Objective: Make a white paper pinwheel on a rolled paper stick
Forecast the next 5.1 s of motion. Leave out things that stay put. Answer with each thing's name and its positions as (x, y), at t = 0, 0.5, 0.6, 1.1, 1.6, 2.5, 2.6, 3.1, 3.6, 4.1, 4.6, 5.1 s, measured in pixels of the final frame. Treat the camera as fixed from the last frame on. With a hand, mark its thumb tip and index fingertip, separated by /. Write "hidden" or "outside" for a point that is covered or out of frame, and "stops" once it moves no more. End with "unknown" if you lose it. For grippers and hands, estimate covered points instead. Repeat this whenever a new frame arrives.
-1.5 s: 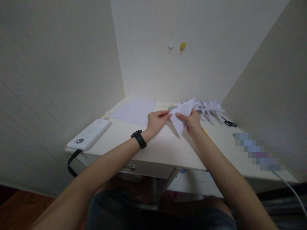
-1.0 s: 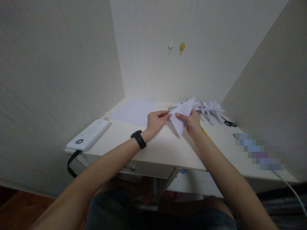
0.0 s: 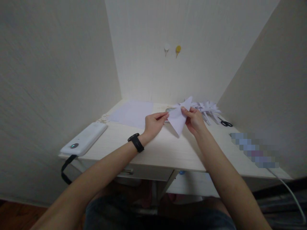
folded white paper square: (178, 118) (181, 116) (180, 116) (181, 115) (181, 115) (181, 115) (181, 115) (180, 116) (174, 121) (176, 131) stops
left hand: (168, 115)/(168, 113) (170, 117)/(169, 114) (170, 117)/(169, 114) (170, 117)/(169, 113) (170, 117)/(169, 113) (170, 116)/(169, 113) (170, 116)/(169, 113) (169, 115)/(169, 115) (171, 115)/(168, 116) (173, 123)/(169, 123) (173, 125)/(170, 125) (174, 126)/(170, 125)
right hand: (181, 108)/(182, 108) (181, 108)/(182, 107) (179, 110)/(182, 107) (175, 115)/(179, 109) (175, 115)/(179, 109) (174, 115)/(179, 109) (174, 115)/(179, 109) (176, 113)/(179, 108) (170, 119)/(172, 111) (173, 111)/(175, 114) (178, 109)/(183, 113) (181, 107)/(184, 112)

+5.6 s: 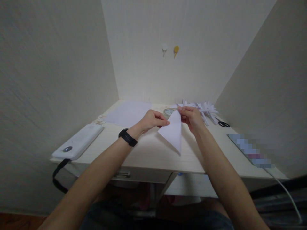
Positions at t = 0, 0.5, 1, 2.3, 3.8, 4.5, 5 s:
folded white paper square: (173, 131) (173, 129) (175, 128) (173, 131) (168, 121) (167, 123) (162, 132)
left hand: (170, 124)/(167, 124) (171, 122)/(166, 122) (171, 122)/(167, 122) (170, 125)/(166, 124) (166, 118)/(162, 118) (165, 115)/(162, 118) (160, 111)/(161, 114)
right hand: (177, 109)/(179, 113) (175, 109)/(179, 113) (175, 105)/(177, 106) (176, 107)/(175, 108) (169, 116)/(174, 121) (169, 120)/(173, 122) (163, 127)/(171, 129)

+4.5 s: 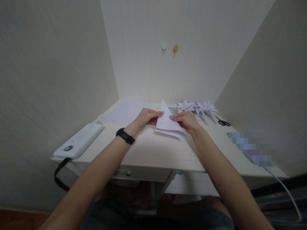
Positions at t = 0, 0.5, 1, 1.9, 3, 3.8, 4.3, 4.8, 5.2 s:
folded white paper square: (166, 122) (162, 131) (163, 134) (167, 140) (167, 153) (175, 143) (164, 127) (162, 126) (161, 123)
left hand: (165, 114)/(162, 117) (159, 110)/(160, 114) (158, 107)/(159, 115) (157, 127)/(156, 127) (163, 141)/(156, 142) (155, 130)/(155, 134) (156, 108)/(156, 115) (162, 112)/(157, 117) (165, 120)/(161, 120)
right hand: (168, 119)/(172, 121) (163, 126)/(170, 128) unknown

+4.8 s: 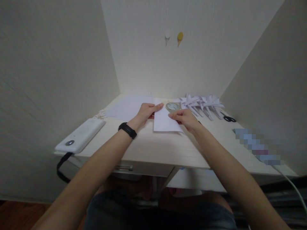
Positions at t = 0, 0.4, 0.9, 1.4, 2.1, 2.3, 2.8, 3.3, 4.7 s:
folded white paper square: (165, 121) (163, 118) (163, 118) (161, 118) (158, 119) (158, 118) (156, 117) (156, 117) (151, 113)
left hand: (165, 107)/(160, 112) (168, 115)/(164, 115) (166, 115)/(163, 114) (165, 112)/(162, 113) (162, 111)/(160, 111) (162, 109)/(160, 110) (161, 109)/(158, 109) (161, 109)/(157, 110) (155, 105)/(150, 106)
right hand: (168, 116)/(170, 120) (168, 115)/(171, 118) (167, 116)/(171, 118) (165, 118)/(168, 120) (164, 122)/(170, 123) (164, 121)/(168, 122) (163, 123)/(169, 126) (164, 123)/(169, 126) (164, 127)/(167, 128)

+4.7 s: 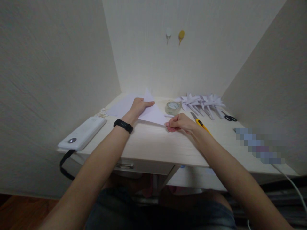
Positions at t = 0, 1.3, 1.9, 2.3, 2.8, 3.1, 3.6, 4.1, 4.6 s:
folded white paper square: (152, 112) (164, 119) (163, 132) (162, 133) (157, 135) (165, 137) (174, 144) (183, 139) (173, 139)
left hand: (156, 104)/(151, 105) (165, 108)/(160, 111) (165, 120)/(164, 121) (162, 125)/(163, 127) (158, 126)/(155, 128) (166, 127)/(163, 130) (166, 137)/(162, 138) (151, 123)/(151, 124) (172, 127)/(171, 129)

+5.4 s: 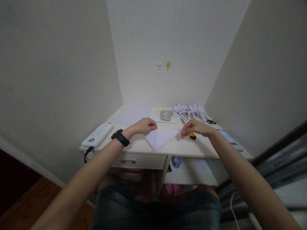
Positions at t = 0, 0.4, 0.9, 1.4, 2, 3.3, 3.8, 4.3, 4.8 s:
folded white paper square: (158, 137) (162, 133) (172, 133) (170, 133) (164, 126) (160, 121) (160, 122) (160, 123) (161, 120)
left hand: (155, 129)/(155, 131) (159, 127)/(158, 130) (155, 133)/(154, 134) (165, 148)/(168, 125) (165, 137)/(163, 122) (156, 121)/(158, 116) (155, 121)/(158, 116) (152, 120)/(154, 117) (152, 118)/(155, 116)
right hand: (183, 134)/(182, 135) (175, 125)/(171, 123) (178, 119)/(178, 123) (174, 121)/(175, 124) (169, 132)/(166, 128) (169, 126)/(169, 123) (171, 127)/(172, 124) (169, 129)/(170, 123) (169, 126)/(172, 124)

